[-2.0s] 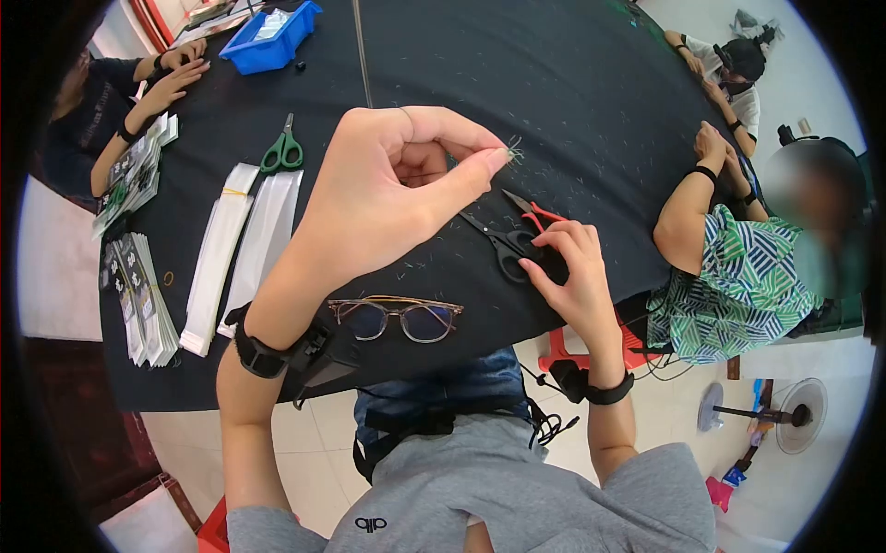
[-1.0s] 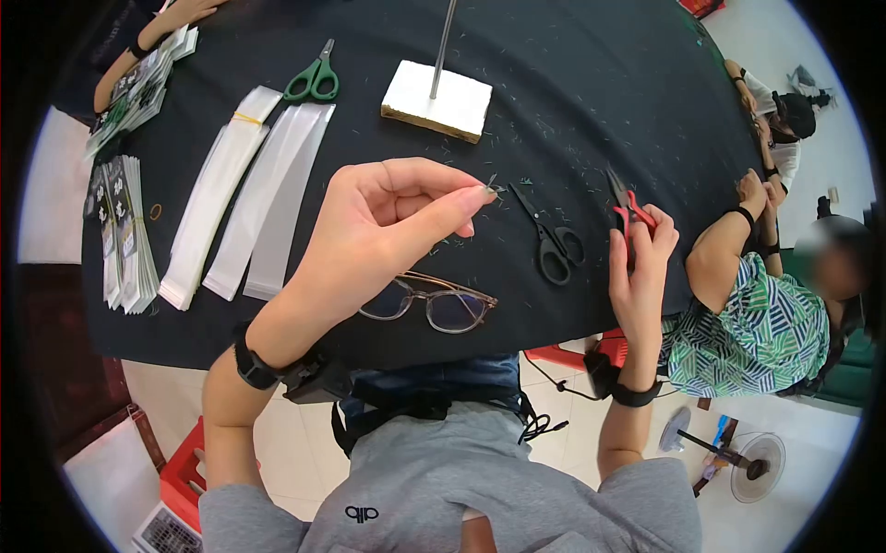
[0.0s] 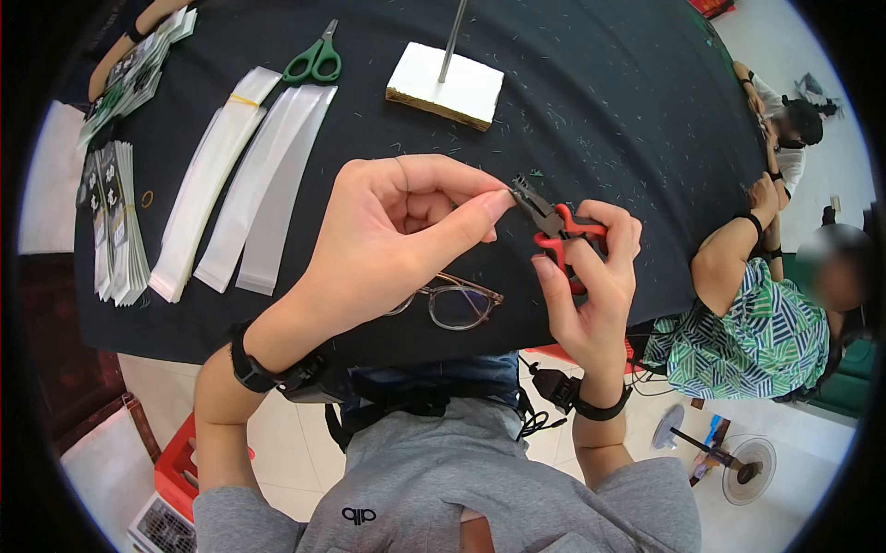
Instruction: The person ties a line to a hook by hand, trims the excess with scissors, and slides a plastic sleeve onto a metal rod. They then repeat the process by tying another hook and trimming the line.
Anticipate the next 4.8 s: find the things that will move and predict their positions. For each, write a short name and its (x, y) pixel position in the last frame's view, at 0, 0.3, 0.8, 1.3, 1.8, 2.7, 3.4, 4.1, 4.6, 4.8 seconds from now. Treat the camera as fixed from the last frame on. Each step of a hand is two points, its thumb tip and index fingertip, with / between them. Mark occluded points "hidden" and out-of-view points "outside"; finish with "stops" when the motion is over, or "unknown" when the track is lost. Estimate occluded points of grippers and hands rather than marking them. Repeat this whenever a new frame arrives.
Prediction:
red-handled pliers: (556, 227) (560, 228) (641, 205) (632, 219) stops
black scissors: (558, 234) (558, 234) (558, 234) (558, 234) (555, 238) (584, 249) (537, 233) (546, 238) (555, 245) (540, 231)
left hand: (489, 215)/(494, 196) (482, 216)/(483, 199) (480, 217)/(482, 204) (484, 217)/(486, 205) (491, 204)/(491, 196) (489, 205)/(489, 194) (476, 217)/(482, 201) stops
right hand: (529, 268)/(550, 257) (531, 266)/(550, 259) (627, 226)/(638, 230) (630, 231)/(642, 232) (576, 260)/(585, 242) (517, 288)/(579, 225) (494, 265)/(552, 238) (516, 263)/(556, 255) (490, 268)/(555, 228) (487, 267)/(554, 229)

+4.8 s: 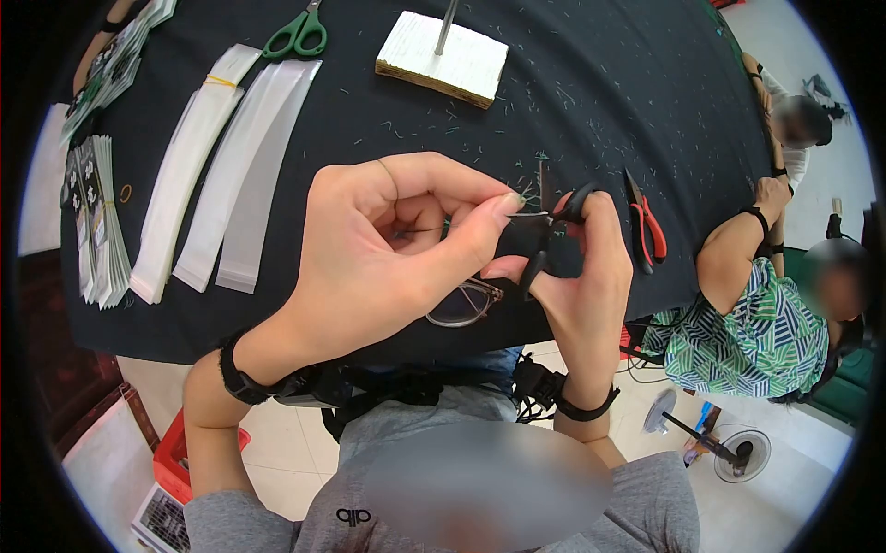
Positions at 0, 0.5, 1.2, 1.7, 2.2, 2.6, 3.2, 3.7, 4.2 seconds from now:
black scissors: (547, 224) (544, 221) (545, 231) (561, 231) (541, 224) (544, 228) (571, 235) (548, 226) (558, 233)
right hand: (487, 264)/(564, 224) (491, 257)/(561, 238) (513, 258)/(563, 255) (490, 260)/(568, 231) (495, 255)/(562, 232) (501, 257)/(566, 249) (490, 274)/(567, 239) (488, 268)/(563, 237) (513, 261)/(574, 258)

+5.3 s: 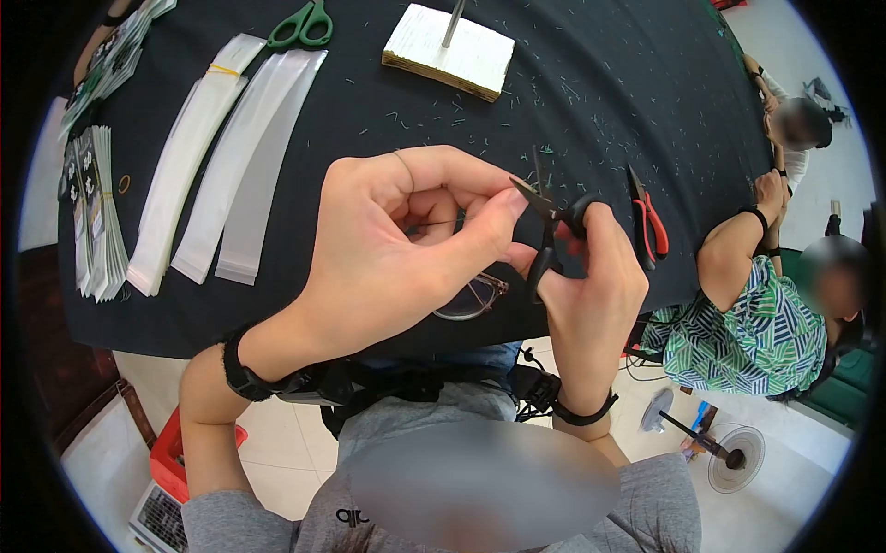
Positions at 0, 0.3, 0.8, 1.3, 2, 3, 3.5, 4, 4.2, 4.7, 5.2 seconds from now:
black scissors: (554, 220) (575, 225) (607, 195) (580, 182) (574, 191) stops
bunch of fishing hooks tied to line: (530, 187) (535, 184) (543, 194) (560, 232) (559, 250) (559, 268) (565, 274) (618, 251) (713, 259) hidden hidden
left hand: (504, 211)/(508, 192) (502, 210)/(503, 190) (509, 210)/(515, 199) (528, 238)/(535, 231) (526, 261)/(534, 251) (534, 275)/(536, 271) (533, 285)/(534, 280) (537, 203)/(580, 202) (457, 138)/(502, 210) unknown
right hand: (491, 248)/(568, 237) (519, 239)/(582, 253) (588, 227)/(612, 228) (601, 216)/(615, 202) (551, 265)/(569, 244) (553, 279)/(569, 262) (553, 288)/(571, 261) (622, 250)/(632, 243) (698, 245)/(709, 245) unknown

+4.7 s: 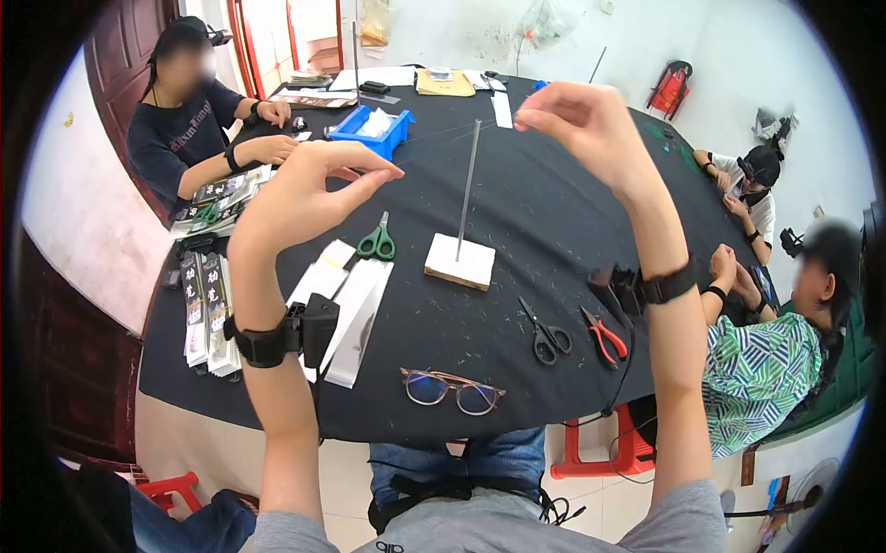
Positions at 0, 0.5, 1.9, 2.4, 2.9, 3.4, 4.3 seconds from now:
bunch of fishing hooks tied to line: (514, 120) (470, 122) (486, 122) stops
clear plastic sleeve: (360, 325) (360, 325) (360, 325) (360, 325) (360, 325) (375, 303) (540, 165)
left hand: (385, 180)/(395, 177) (381, 192)/(387, 188) (454, 202)/(452, 224) (458, 205)/(456, 227) (457, 207)/(453, 227) (455, 206)/(453, 225) (461, 212)/(454, 234)
right hand: (528, 117)/(526, 116) (479, 118)/(476, 118) (377, 298)/(379, 272) (373, 300)/(374, 280) (375, 286)/(374, 274) (394, 280)/(387, 262) (531, 217)/(515, 219)

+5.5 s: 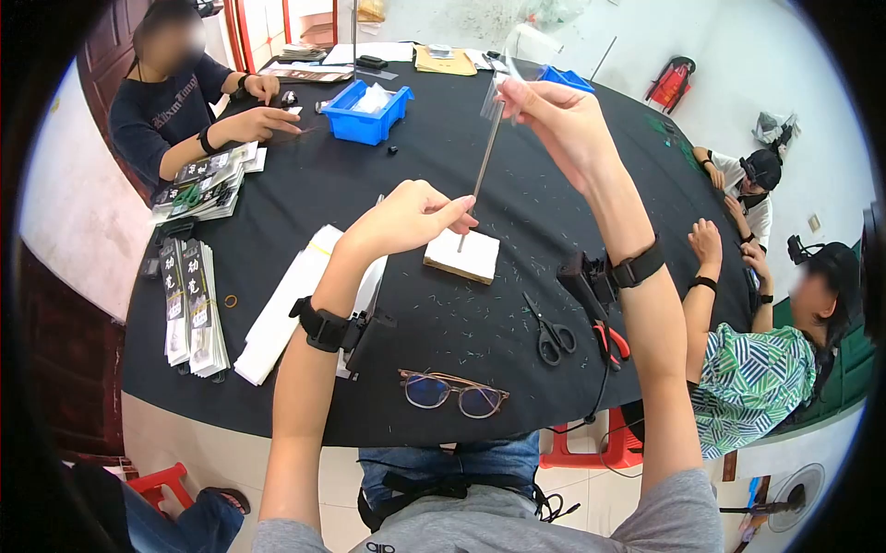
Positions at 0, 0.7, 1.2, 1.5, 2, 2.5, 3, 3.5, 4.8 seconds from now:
bunch of fishing hooks tied to line: (500, 87) (499, 103) (495, 101) (494, 103) (488, 103) (475, 105) (346, 107) (212, 137) hidden
clear plastic sleeve: (507, 80) (496, 137) (502, 126) (501, 123) (481, 158) (483, 160) (513, 112) (245, 196) hidden
left hand: (470, 204)/(464, 223) (435, 182)/(442, 186) (449, 194)/(442, 176) (449, 193)/(441, 171) (467, 130)/(470, 117) (484, 110)/(481, 104) outside (201, 129)/(203, 133) (484, 141)/(460, 55)
right hand: (510, 88)/(499, 88) (469, 192)/(462, 187) (468, 197)/(461, 194) (468, 197)/(461, 194) (459, 223)/(455, 220) (462, 227)/(461, 214) (461, 247)/(458, 231) (462, 245)/(460, 235) (468, 249)/(462, 239)

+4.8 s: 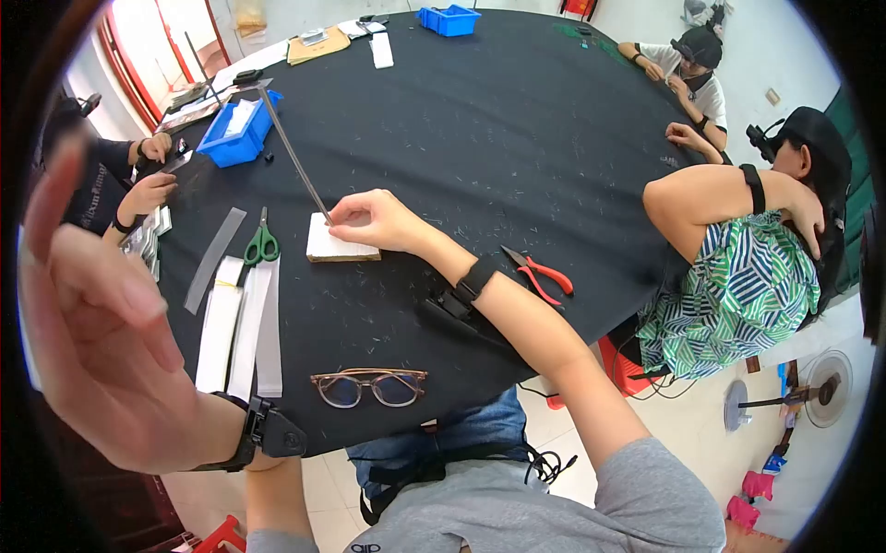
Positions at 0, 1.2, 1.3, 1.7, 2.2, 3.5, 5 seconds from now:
bunch of fishing hooks tied to line: hidden hidden hidden (372, 98) (408, 215) hidden hidden
clear plastic sleeve: hidden (199, 340) (195, 342) (206, 332) (278, 344) (270, 310) (270, 310)
left hand: (56, 268)/(80, 161) (67, 245)/(88, 188) (69, 237)/(95, 183) (262, 131)/(300, 116) (396, 237)/(406, 224) (252, 144)/(296, 162) (278, 151)/(332, 175)
right hand: (336, 234)/(332, 225) (510, 154)/(516, 155) (508, 150)/(512, 153) (446, 149)/(447, 150) (396, 204)/(393, 192) (428, 262)/(403, 269) (326, 317)/(323, 312)

